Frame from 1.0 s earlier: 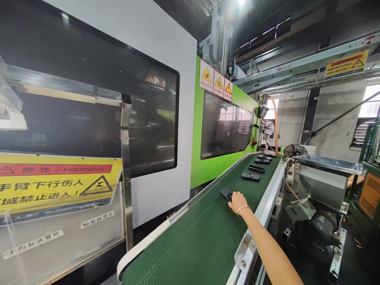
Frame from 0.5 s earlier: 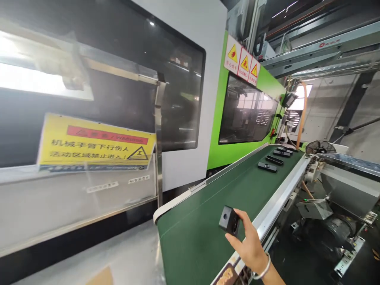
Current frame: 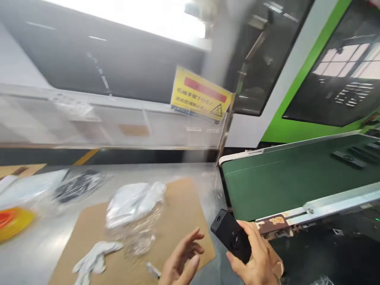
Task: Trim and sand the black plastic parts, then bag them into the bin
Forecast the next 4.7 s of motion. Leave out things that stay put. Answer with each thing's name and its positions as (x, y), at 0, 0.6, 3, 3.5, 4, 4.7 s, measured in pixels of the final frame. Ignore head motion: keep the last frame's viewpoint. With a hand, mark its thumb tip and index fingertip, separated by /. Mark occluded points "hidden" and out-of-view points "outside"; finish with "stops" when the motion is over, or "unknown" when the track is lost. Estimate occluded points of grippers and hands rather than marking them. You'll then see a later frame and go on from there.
black plastic remote shell: (232, 236) outside hidden hidden hidden hidden
black plastic remote shell: (349, 159) hidden (339, 158) (331, 158) (223, 220) outside
right hand: (232, 250)/(237, 224) outside (341, 160)/(347, 159) (329, 166)/(334, 165) (230, 237)/(229, 212) outside

